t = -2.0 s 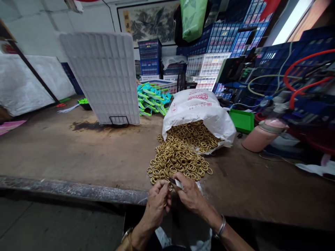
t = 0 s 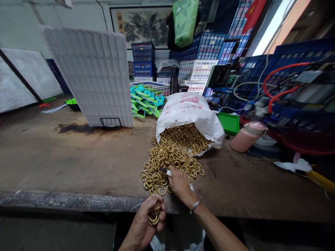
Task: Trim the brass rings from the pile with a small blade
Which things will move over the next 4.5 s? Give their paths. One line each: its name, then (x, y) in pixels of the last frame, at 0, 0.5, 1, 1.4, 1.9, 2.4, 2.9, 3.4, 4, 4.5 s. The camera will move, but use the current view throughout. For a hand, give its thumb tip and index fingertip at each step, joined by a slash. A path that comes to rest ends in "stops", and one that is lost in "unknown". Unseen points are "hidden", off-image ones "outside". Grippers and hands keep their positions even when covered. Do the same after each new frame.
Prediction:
small blade with white handle: (167, 172) (174, 174) (179, 186) (180, 192) (179, 190) (178, 196) (169, 199) (171, 182) (163, 174) (169, 173)
handful of brass rings: (153, 218) (155, 210) hidden hidden hidden hidden hidden (160, 219) (152, 215) hidden
brass ring: hidden hidden (171, 197) (171, 194) (171, 197) (169, 195) (164, 198) (164, 200) hidden hidden
left hand: (156, 197)/(160, 201) (160, 194)/(160, 198) (169, 199)/(172, 195) (172, 199)/(172, 203) (170, 197)/(171, 204) (168, 195)/(168, 202) (166, 195)/(165, 203) (163, 200)/(165, 207) (154, 196)/(156, 202) (157, 187)/(158, 187)
right hand: (171, 174)/(171, 174) (174, 176)/(172, 178) (171, 194)/(171, 194) (173, 192)/(175, 198) (172, 191)/(173, 199) (175, 196)/(173, 201) (177, 204)/(170, 201) (175, 186)/(171, 185) (166, 177)/(165, 177) (166, 176)/(166, 177)

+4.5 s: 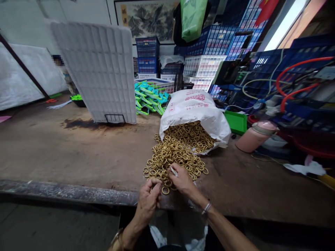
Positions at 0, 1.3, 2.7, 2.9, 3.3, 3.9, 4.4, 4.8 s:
small blade with white handle: (173, 171) (182, 189) (168, 183) (170, 180) (184, 179) (184, 184) (184, 188) (178, 194)
brass ring: (169, 174) (173, 193) hidden hidden hidden hidden hidden hidden
brass ring: hidden hidden hidden hidden (176, 180) (176, 184) (176, 188) (175, 192)
left hand: (161, 184)/(162, 183) (170, 193)/(170, 199) (180, 208)/(183, 204) (185, 226)/(189, 228) (172, 193)/(174, 185) (176, 185)/(175, 190) (174, 188)/(174, 194) (176, 191)/(174, 197)
right hand: (170, 173)/(170, 174) (177, 190)/(176, 196) (173, 186)/(171, 182) (174, 184)/(172, 182) (179, 180)/(179, 182) (176, 181)/(179, 187) (180, 189)/(180, 194) (184, 201)/(176, 197)

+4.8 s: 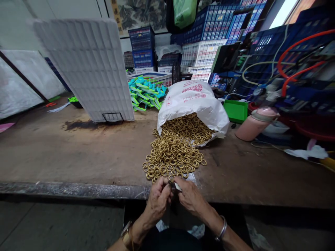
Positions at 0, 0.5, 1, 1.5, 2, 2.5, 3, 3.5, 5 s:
small blade with white handle: (176, 185) (175, 181) (175, 178) (181, 178) (179, 179) (174, 188) (174, 180) (169, 192) (173, 182)
brass ring: (171, 184) (167, 193) (160, 203) hidden hidden hidden hidden hidden hidden
brass ring: hidden hidden hidden (172, 185) (171, 186) (167, 186) (168, 194) (163, 190) (166, 188)
left hand: (172, 183)/(170, 189) (167, 189)/(170, 194) (164, 184)/(166, 188) (171, 185)/(172, 190) (169, 185)/(172, 192) (166, 184)/(166, 193) (166, 193)/(167, 203) (163, 192)/(164, 199) (162, 189)/(164, 185)
right hand: (181, 191)/(174, 189) (178, 183)/(175, 181) (179, 181)/(176, 182) (174, 181)/(176, 186) (172, 181)/(175, 186) (178, 193)/(173, 194) (180, 186)/(175, 185) (176, 196)/(168, 194) (169, 186)/(170, 188)

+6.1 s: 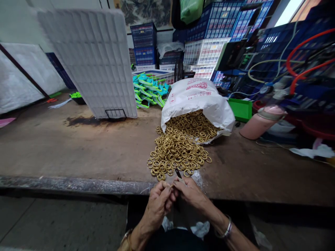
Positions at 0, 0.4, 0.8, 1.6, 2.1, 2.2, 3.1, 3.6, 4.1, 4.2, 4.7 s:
small blade with white handle: (180, 178) (175, 187) (179, 179) (171, 164) (180, 166) (181, 167) (181, 172) (174, 178) (172, 180) (172, 180) (171, 165)
brass ring: hidden hidden hidden hidden (172, 175) (173, 177) (172, 174) (169, 176) (167, 178) (166, 178) (165, 183)
left hand: (170, 185)/(171, 192) (172, 184)/(170, 190) (170, 189)/(171, 197) (163, 183)/(164, 189) (169, 180)/(174, 174) (170, 179)/(175, 177) (169, 173)/(170, 180) (170, 177)/(169, 185) (169, 176)/(166, 182) (169, 176)/(166, 182) (162, 179)/(165, 186)
right hand: (174, 182)/(176, 191) (180, 192)/(175, 193) (183, 182)/(179, 182) (173, 166)/(172, 166) (174, 173)/(175, 173) (173, 173)/(174, 175) (177, 174)/(177, 179) (180, 182)/(174, 180) (181, 185)/(173, 181) (180, 185)/(172, 181) (177, 169)/(173, 169)

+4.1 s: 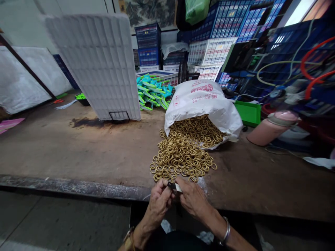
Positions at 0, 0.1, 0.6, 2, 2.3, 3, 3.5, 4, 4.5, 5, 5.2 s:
small blade with white handle: (176, 187) (175, 187) (174, 171) (178, 174) (177, 174) (179, 174) (172, 183) (181, 173) (174, 175) (177, 180) (179, 179)
handful of brass rings: hidden hidden (163, 207) hidden hidden hidden hidden (159, 199) (156, 197) hidden hidden
left hand: (173, 184)/(170, 190) (173, 184)/(169, 190) (165, 187)/(168, 195) (168, 177)/(168, 182) (167, 180)/(171, 184) (168, 180)/(169, 187) (168, 180)/(168, 186) (161, 182)/(163, 188) (157, 180)/(159, 187) (167, 180)/(169, 184) (170, 183)/(171, 188)
right hand: (185, 193)/(176, 189) (184, 193)/(176, 189) (180, 175)/(176, 175) (173, 174)/(173, 178) (170, 173)/(171, 184) (173, 174)/(174, 182) (180, 189)/(173, 186) (184, 176)/(180, 176) (176, 179)/(175, 176) (177, 183)/(174, 182) (172, 177)/(173, 183)

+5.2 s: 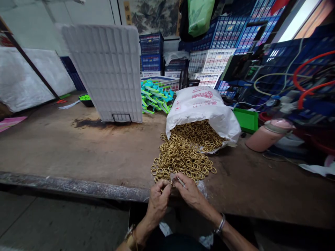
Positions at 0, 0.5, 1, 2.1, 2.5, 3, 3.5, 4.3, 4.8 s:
small blade with white handle: (180, 181) (184, 180) (177, 186) (180, 185) (179, 185) (180, 182) (176, 190) (174, 166) (189, 173)
right hand: (174, 178)/(175, 185) (177, 179)/(178, 186) (183, 190)/(177, 187) (176, 184)/(176, 186) (172, 183)/(174, 188) (175, 182)/(175, 187) (182, 197)/(174, 194) (181, 169)/(176, 163) (184, 172)/(183, 175)

